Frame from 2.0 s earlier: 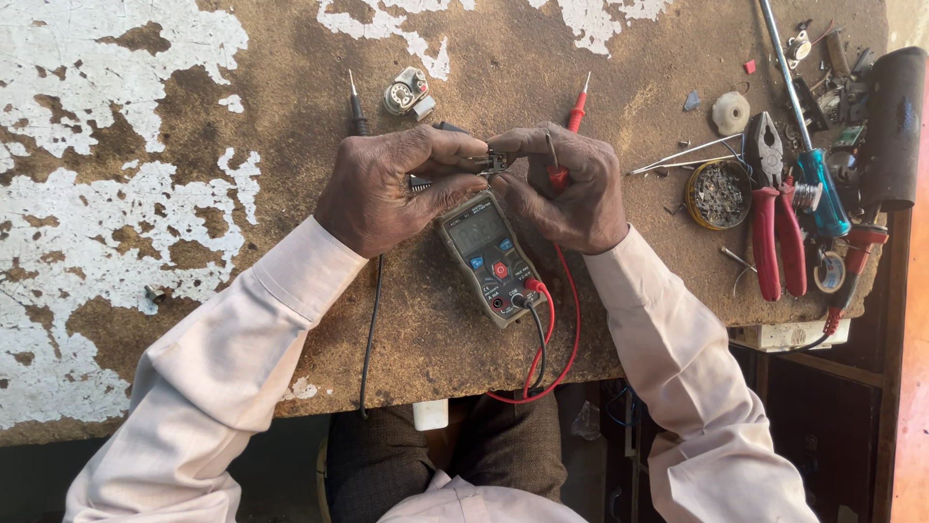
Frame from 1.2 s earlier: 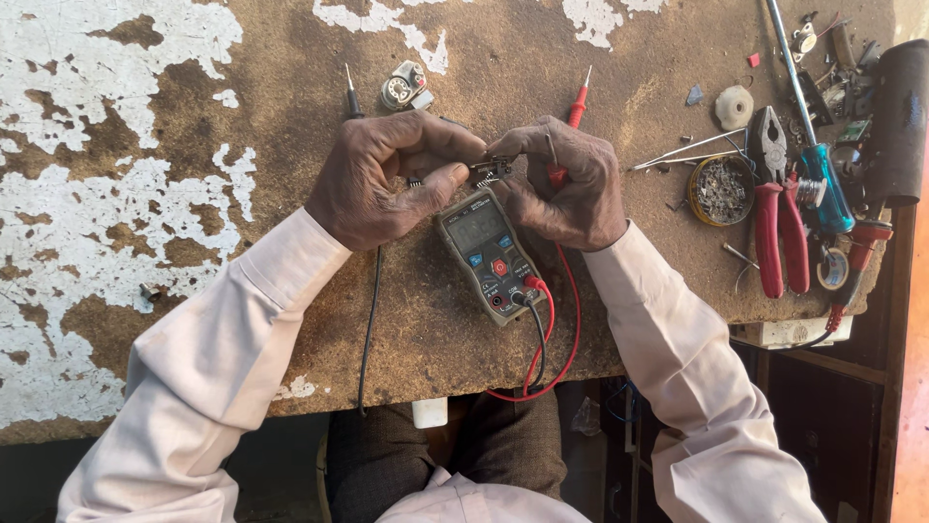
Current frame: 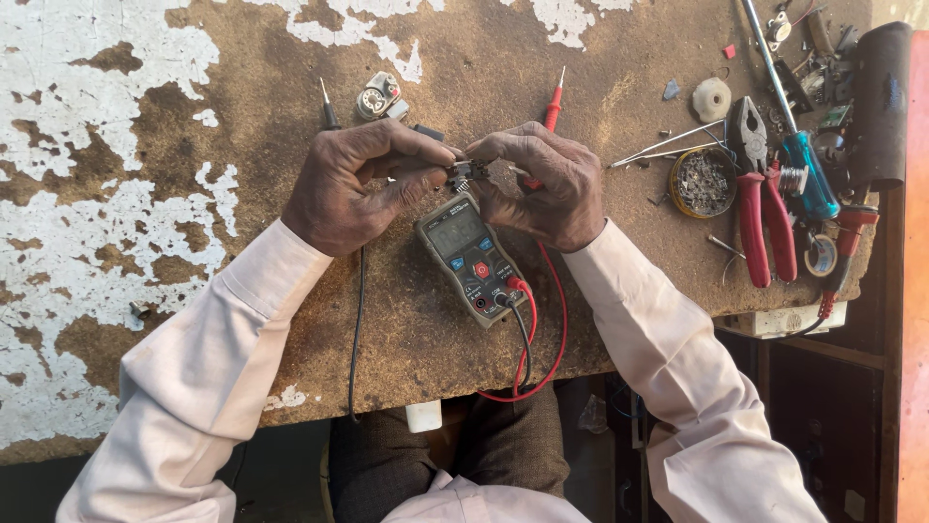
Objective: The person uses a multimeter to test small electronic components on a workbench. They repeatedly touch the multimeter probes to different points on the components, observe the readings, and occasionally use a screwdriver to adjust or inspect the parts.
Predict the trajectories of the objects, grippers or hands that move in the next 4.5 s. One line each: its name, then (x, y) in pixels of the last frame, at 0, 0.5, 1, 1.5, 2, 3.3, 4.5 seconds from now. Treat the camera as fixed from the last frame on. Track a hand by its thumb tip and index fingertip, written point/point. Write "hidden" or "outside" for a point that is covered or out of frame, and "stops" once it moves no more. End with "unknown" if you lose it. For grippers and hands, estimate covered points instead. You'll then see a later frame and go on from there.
small red-handled screwdriver: (528, 180) (528, 177) (531, 175) (530, 174) (528, 174) (519, 152) (519, 162)
left hand: (438, 183)/(442, 160) (456, 195)/(439, 150) (456, 194)/(442, 152) (441, 167)/(437, 151) (441, 168)/(437, 152) (433, 165)/(436, 147) (443, 171)/(438, 156)
right hand: (469, 188)/(479, 154) (470, 182)/(482, 146) (475, 176)/(483, 141) (473, 180)/(483, 145) (473, 182)/(480, 146) (473, 169)/(473, 148) (468, 184)/(473, 151)

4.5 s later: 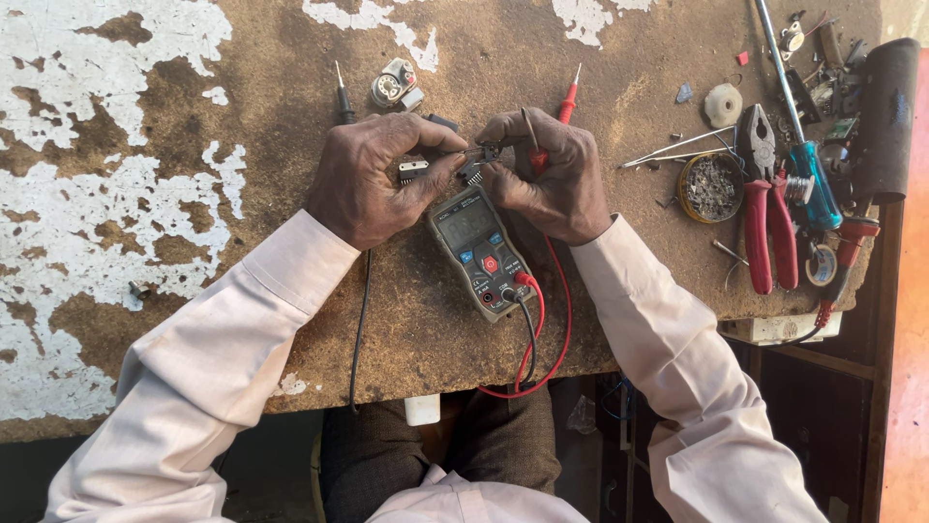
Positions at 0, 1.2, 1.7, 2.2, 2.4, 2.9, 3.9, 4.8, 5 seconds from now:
small red-handled screwdriver: (539, 155) (540, 167) (539, 163) (533, 167) (534, 164) (541, 152) (540, 125) (527, 131) (529, 127)
small black electronic component with metal leads: (483, 151) (471, 152) (471, 148) (465, 145) (464, 142) (458, 140) (433, 98) (428, 106) (433, 115)
left hand: (463, 160)/(460, 145) (456, 161)/(452, 140) (455, 159)/(452, 141) (456, 160)/(448, 135) (452, 158)/(446, 133) (448, 153)/(447, 129) (421, 119)/(424, 82) (423, 127)/(426, 87) (427, 129)/(431, 98)
right hand: (486, 174)/(492, 141) (473, 169)/(477, 128) (472, 170)/(476, 126) (472, 167)/(473, 126) (472, 165)/(472, 126) (490, 144)/(488, 109) (544, 125)/(542, 111) (522, 144)/(531, 125) (534, 129)/(530, 109)

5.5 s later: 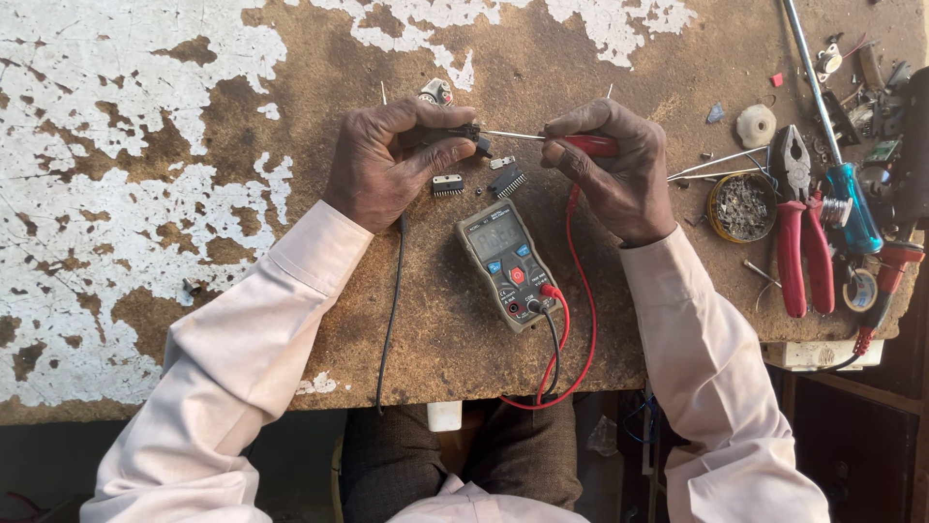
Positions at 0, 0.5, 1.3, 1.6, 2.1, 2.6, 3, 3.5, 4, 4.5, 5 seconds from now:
small red-handled screwdriver: (555, 141) (556, 148) (558, 173) (554, 170) (550, 167) (544, 166) (552, 160) (555, 167) (555, 158) (545, 143) (573, 130)
small black electronic component with metal leads: (467, 132) (470, 137) (490, 177) (490, 178) (491, 178) (492, 181) (489, 183) (503, 175) (494, 173) (488, 173) (479, 144)
left hand: (465, 152)/(467, 124) (466, 154)/(469, 128) (487, 190)/(497, 161) (488, 189)/(489, 162) (489, 190)/(487, 162) (493, 190)/(490, 166) (490, 191)/(487, 167) (492, 187)/(494, 159) (490, 184)/(488, 162) (489, 185)/(487, 162) (478, 153)/(485, 131)
right hand: (551, 150)/(554, 134) (543, 159)/(551, 142) (548, 180)/(625, 125) (538, 180)/(610, 120) (530, 181)/(594, 120) (531, 170)/(578, 113) (543, 160)/(591, 105) (536, 185)/(574, 131) (546, 168)/(580, 110) (548, 150)/(596, 85) (568, 141)/(577, 105)

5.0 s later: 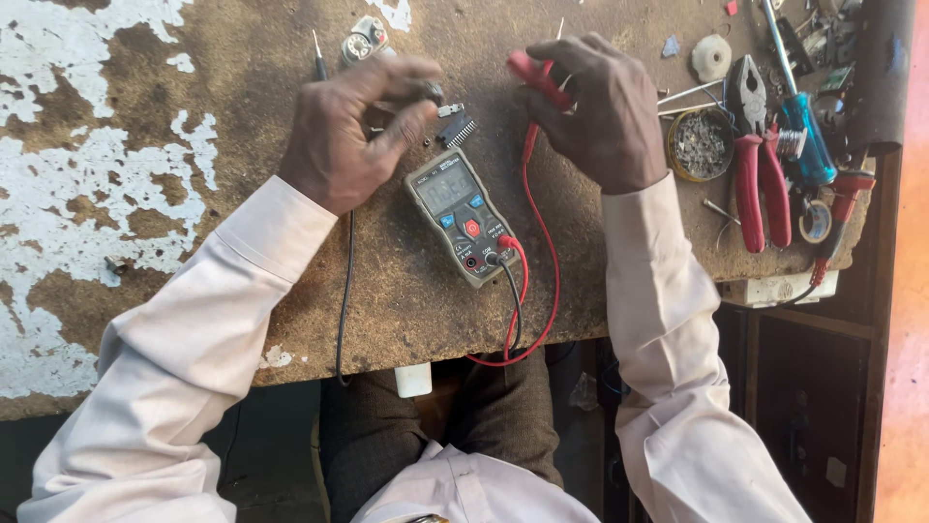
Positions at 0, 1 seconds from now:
small black electronic component with metal leads: (430, 93) (403, 56)
left hand: (429, 104)/(435, 78) (404, 74)/(410, 32)
right hand: (528, 88)/(537, 46) (445, 115)/(452, 100)

